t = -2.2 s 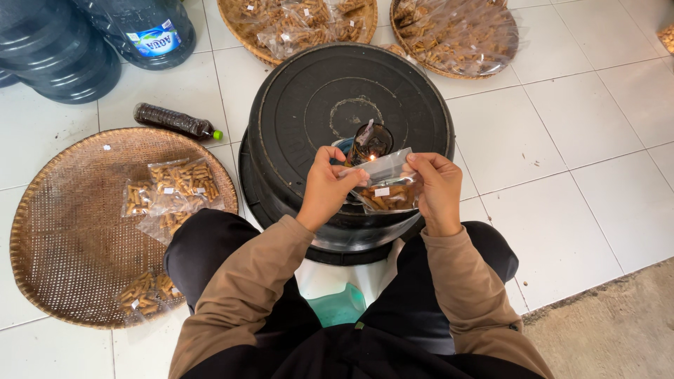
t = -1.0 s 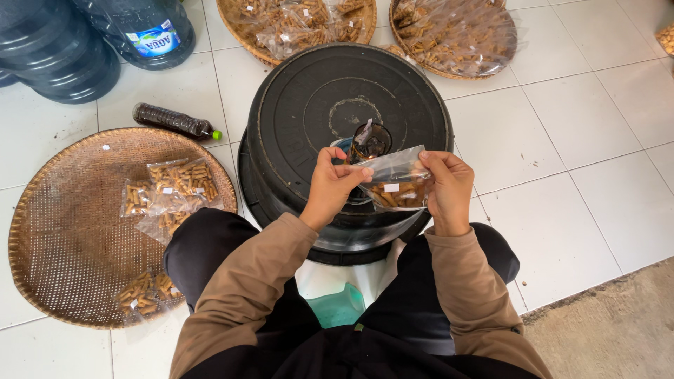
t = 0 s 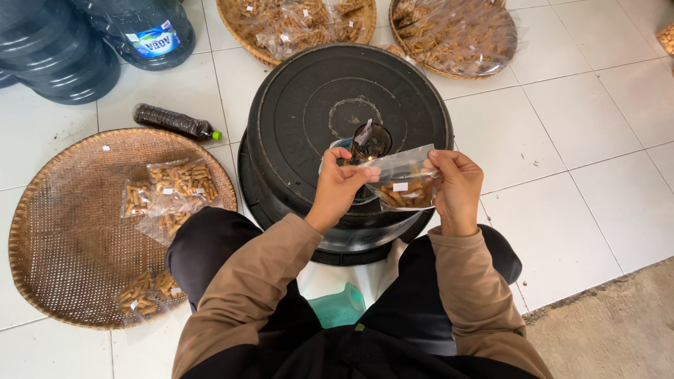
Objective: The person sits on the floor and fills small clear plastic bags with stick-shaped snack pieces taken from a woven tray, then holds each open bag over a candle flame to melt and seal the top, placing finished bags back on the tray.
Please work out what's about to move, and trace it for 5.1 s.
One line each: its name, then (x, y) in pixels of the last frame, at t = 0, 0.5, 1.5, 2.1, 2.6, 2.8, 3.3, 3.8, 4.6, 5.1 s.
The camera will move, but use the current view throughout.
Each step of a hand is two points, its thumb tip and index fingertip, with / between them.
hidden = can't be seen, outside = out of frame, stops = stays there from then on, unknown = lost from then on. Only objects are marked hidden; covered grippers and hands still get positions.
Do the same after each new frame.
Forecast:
clear bag of snack sticks (first): (404, 182) (406, 181) (411, 180) (411, 179) (408, 178) (404, 177) (394, 177) (382, 178) (370, 181) (360, 186)
left hand: (366, 167)/(351, 156) (368, 165)/(349, 156) (374, 164)/(349, 159) (373, 164)/(348, 159) (369, 163)/(344, 160) (366, 163)/(341, 160) (354, 165)/(331, 162) (343, 168)/(322, 166) (331, 174)/(310, 171) (321, 180)/(302, 177)
right hand: (436, 152)/(434, 152) (440, 151)/(438, 151) (447, 150)/(445, 151) (447, 149)/(445, 149) (442, 147)/(440, 148) (438, 147)/(436, 148) (426, 146)/(424, 148) (413, 146)/(411, 148) (397, 149)/(396, 151) (386, 153)/(384, 154)

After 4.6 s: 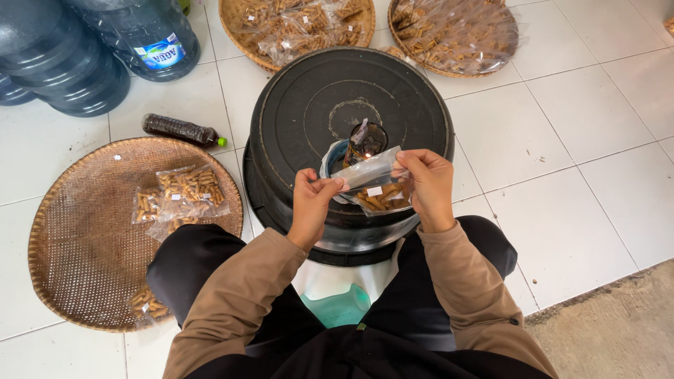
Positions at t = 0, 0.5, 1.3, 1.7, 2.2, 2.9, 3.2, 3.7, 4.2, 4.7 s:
clear bag of snack sticks (first): (376, 185) (366, 190) (332, 206) (332, 207) (339, 216) (337, 214) (344, 206) (320, 201) (229, 194) (202, 188)
left hand: (338, 178)/(317, 175) (328, 184)/(309, 181) (300, 190)/(282, 185) (299, 184)/(278, 178) (312, 182)/(292, 177) (318, 177)/(296, 165) (307, 174)/(288, 162) (280, 169)/(278, 154) (126, 152)/(146, 152) (185, 278)/(112, 309)
right hand: (403, 153)/(402, 155) (392, 158)/(390, 159) (366, 192)/(366, 194) (359, 222)/(362, 227) (332, 256)/(338, 258) (341, 248)/(347, 253) (378, 211)/(377, 209) (359, 187)/(347, 193) (204, 158)/(204, 178) (250, 81)/(253, 70)

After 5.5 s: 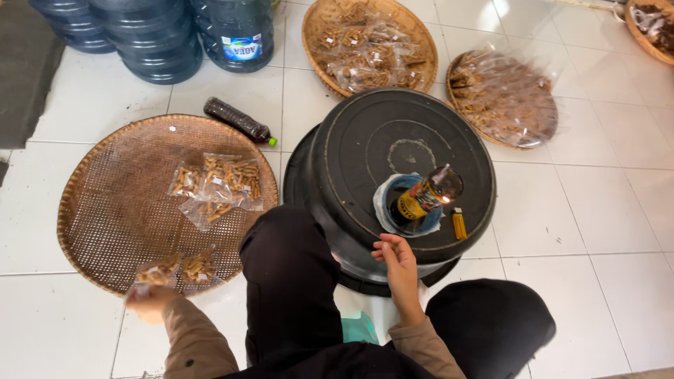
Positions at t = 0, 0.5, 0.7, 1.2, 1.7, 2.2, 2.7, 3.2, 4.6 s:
clear bag of snack sticks (second): (155, 278) (217, 222) (295, 309) (412, 288) (412, 286) (398, 284) (410, 284) (410, 308) (417, 307)
left hand: (137, 281)/(126, 289) (159, 224)/(156, 215) (246, 259)/(244, 269) (383, 255)/(381, 227) (384, 257)/(391, 235) (379, 257)/(382, 231) (397, 255)/(384, 248) (390, 280)/(396, 271) (400, 296)/(397, 286)
right hand: (385, 244)/(381, 235) (385, 267)/(386, 253) (397, 267)/(390, 250) (424, 266)/(391, 264) (428, 261)/(402, 232) (391, 255)/(391, 235) (443, 288)/(432, 244) (449, 284)/(422, 269) (434, 291)/(437, 286)

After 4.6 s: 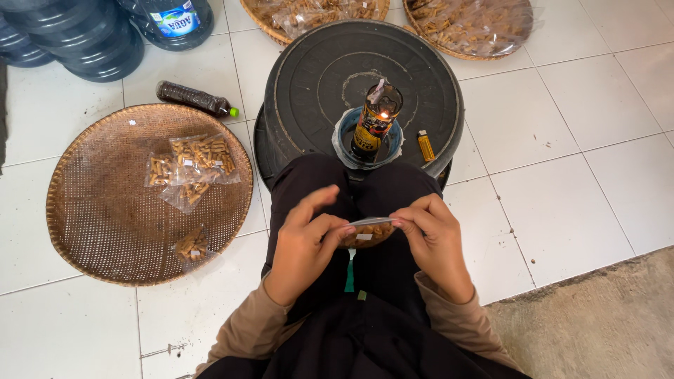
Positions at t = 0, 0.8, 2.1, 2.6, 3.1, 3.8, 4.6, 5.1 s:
clear bag of snack sticks (second): (366, 233) (362, 252) (356, 270) (355, 266) (355, 259) (370, 202) (403, 195) (387, 193)
left hand: (352, 227)/(346, 218) (359, 215)/(358, 210) (341, 246)/(339, 246) (326, 238)/(323, 239) (329, 230)/(324, 217) (371, 160)/(370, 164) (393, 148)/(399, 155) (375, 146)/(380, 152)
right hand: (393, 217)/(395, 211) (383, 216)/(384, 220) (369, 245)/(370, 246) (385, 232)/(386, 234) (382, 222)/(385, 223) (380, 157)/(375, 158) (409, 140)/(405, 142) (391, 139)/(391, 145)

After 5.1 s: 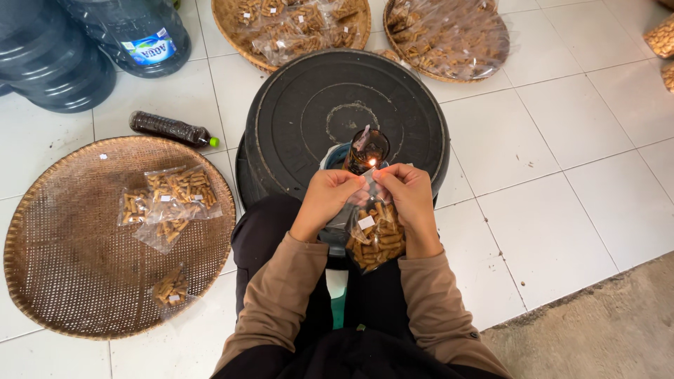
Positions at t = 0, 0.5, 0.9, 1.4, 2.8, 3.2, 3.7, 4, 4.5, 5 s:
clear bag of snack sticks (second): (375, 226) (373, 225) (374, 224) (377, 221) (380, 219) (382, 217) (384, 216) stops
left hand: (361, 178)/(367, 184) (360, 175)/(365, 183) (362, 172)/(366, 180) (364, 172)/(367, 179) (360, 176)/(363, 181) (358, 174)/(361, 179) (361, 176)/(364, 176) (362, 176)/(364, 174) (360, 175)/(345, 167) (360, 175)/(346, 167)
right hand: (377, 172)/(377, 177) (379, 170)/(376, 176) (380, 167)/(380, 175) (384, 167)/(384, 174) (396, 167)/(394, 170) (399, 164)/(397, 169) (403, 163)/(401, 167) (404, 164)/(403, 168) (408, 160)/(406, 167) (411, 159)/(410, 166)

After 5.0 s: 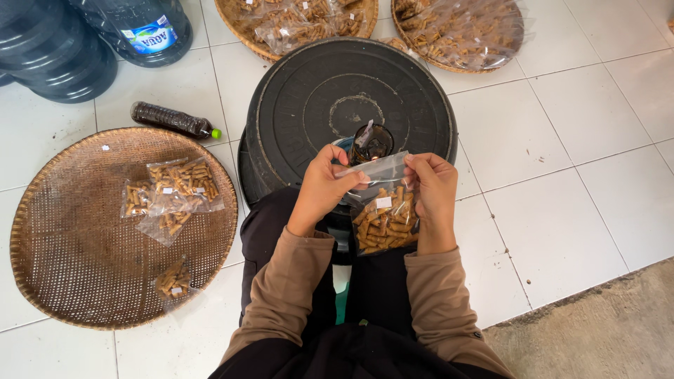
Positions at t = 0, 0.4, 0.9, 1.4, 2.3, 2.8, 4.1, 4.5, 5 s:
clear bag of snack sticks (second): (386, 210) (390, 207) (392, 207) (390, 209) (391, 209) (385, 212) (393, 207) (397, 206) (399, 205)
left hand: (359, 172)/(345, 163) (364, 172)/(348, 161) (363, 170)/(348, 161) (360, 172)/(343, 163) (359, 171)/(342, 163) (347, 178)/(331, 172) (360, 172)/(341, 166) (365, 169)/(346, 163) (363, 170)/(348, 163)
right hand: (411, 155)/(410, 162) (417, 155)/(416, 160) (423, 155)/(420, 162) (423, 159)/(420, 165) (423, 158)/(419, 164) (409, 158)/(407, 162) (425, 156)/(422, 162) (430, 156)/(428, 161) (434, 155)/(431, 161)

